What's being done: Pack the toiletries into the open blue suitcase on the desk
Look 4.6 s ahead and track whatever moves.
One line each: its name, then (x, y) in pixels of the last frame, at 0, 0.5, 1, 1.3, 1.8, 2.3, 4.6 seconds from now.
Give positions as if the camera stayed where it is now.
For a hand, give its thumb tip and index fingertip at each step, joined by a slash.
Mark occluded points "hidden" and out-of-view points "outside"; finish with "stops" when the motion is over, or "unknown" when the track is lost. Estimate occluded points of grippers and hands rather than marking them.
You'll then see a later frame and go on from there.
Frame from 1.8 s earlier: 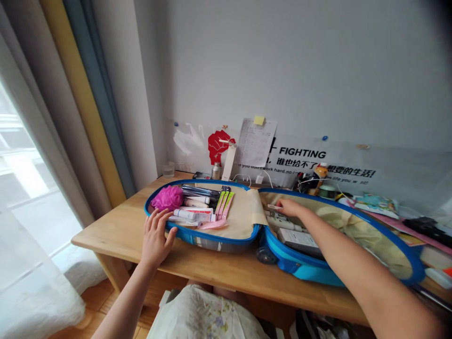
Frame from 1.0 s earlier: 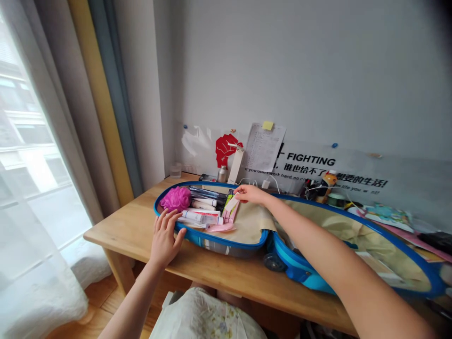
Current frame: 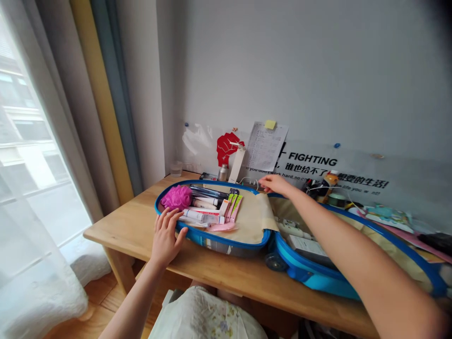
white rectangular box: (307, 246) (307, 246) (310, 238) (312, 233) (228, 181) (197, 183) (202, 189)
long glossy black package: (316, 258) (316, 258) (316, 258) (316, 258) hidden hidden (304, 214)
right hand: (256, 183)/(256, 185) (300, 232)/(302, 228) unknown

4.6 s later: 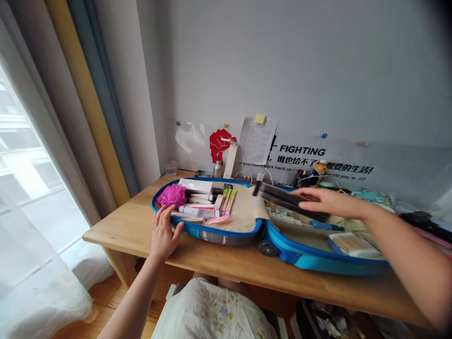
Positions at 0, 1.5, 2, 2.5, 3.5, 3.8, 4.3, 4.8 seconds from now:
long glossy black package: (290, 201) (188, 214) stops
small clear bottle: (282, 212) (282, 212) (282, 212) (282, 212) (279, 210) (280, 194) (207, 194) (196, 198)
left hand: (180, 221)/(175, 206) (193, 213)/(193, 206) (192, 213)/(193, 206) (186, 216)/(190, 206) stops

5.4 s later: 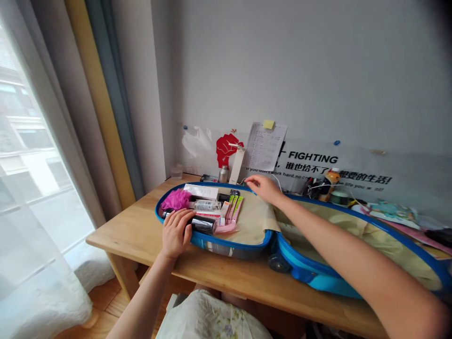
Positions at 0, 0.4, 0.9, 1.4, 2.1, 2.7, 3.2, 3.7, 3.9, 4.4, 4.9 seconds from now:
white tube with green print: (296, 231) (294, 230) (296, 230) (291, 214) (204, 208) (201, 210) (201, 214) stops
blue bottle: (339, 241) (339, 241) (339, 241) (339, 241) (339, 241) (339, 241) (337, 240) (335, 239) (335, 237) (327, 218) (275, 198)
right hand: (248, 184)/(244, 184) (300, 228)/(291, 224) (298, 232)/(295, 229) (294, 218)/(294, 216) (210, 215)/(204, 204) (209, 217)/(203, 210) (266, 190)/(260, 188) (346, 239)/(331, 239) (348, 240)/(332, 239) (326, 221)/(321, 217) (283, 202)/(271, 192)

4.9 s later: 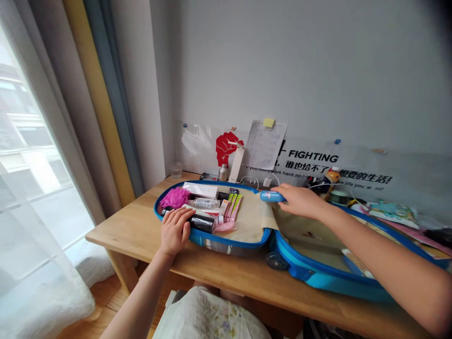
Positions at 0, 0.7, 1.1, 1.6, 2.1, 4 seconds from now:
blue bottle: (273, 197) (202, 203) (203, 209) stops
small brownish hair clip: (308, 235) hidden hidden hidden hidden (299, 229)
right hand: (281, 201)/(270, 191) (212, 202)/(213, 207) (198, 203)/(188, 200) (213, 213)/(200, 206) (212, 209)/(202, 203) (302, 234)/(302, 232)

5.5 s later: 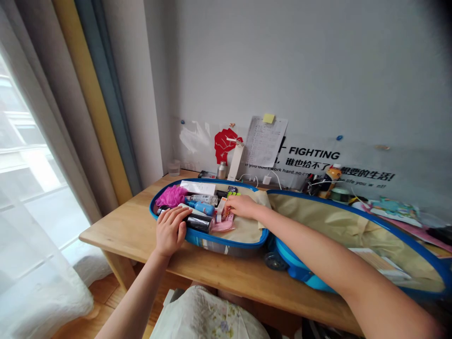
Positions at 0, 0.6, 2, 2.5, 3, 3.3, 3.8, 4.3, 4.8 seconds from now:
right hand: (232, 209)/(226, 212) (232, 201)/(226, 198) (228, 208)/(226, 210) (228, 200)/(229, 205) (233, 199)/(229, 195) (229, 200)/(228, 204) (228, 210)/(229, 210) (231, 207)/(227, 207) (232, 206)/(225, 207)

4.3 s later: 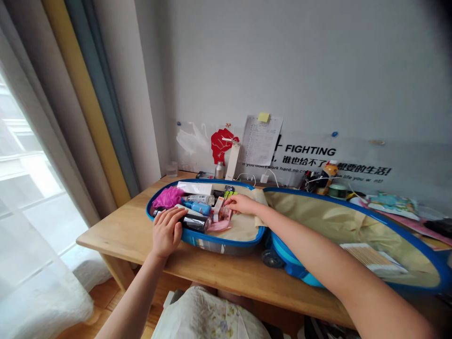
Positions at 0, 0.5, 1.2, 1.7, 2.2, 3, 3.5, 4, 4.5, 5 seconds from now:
pack of cotton swabs: (372, 258) (372, 258) (372, 258) (372, 258) (372, 258) (372, 258) (372, 260) (291, 230) (228, 207) (229, 212)
right hand: (227, 207)/(224, 207) (229, 206)/(222, 207) (228, 207)/(218, 205) (228, 205)/(222, 204) (227, 206)/(220, 206) (240, 182)/(232, 177) (334, 226)/(332, 209) unknown

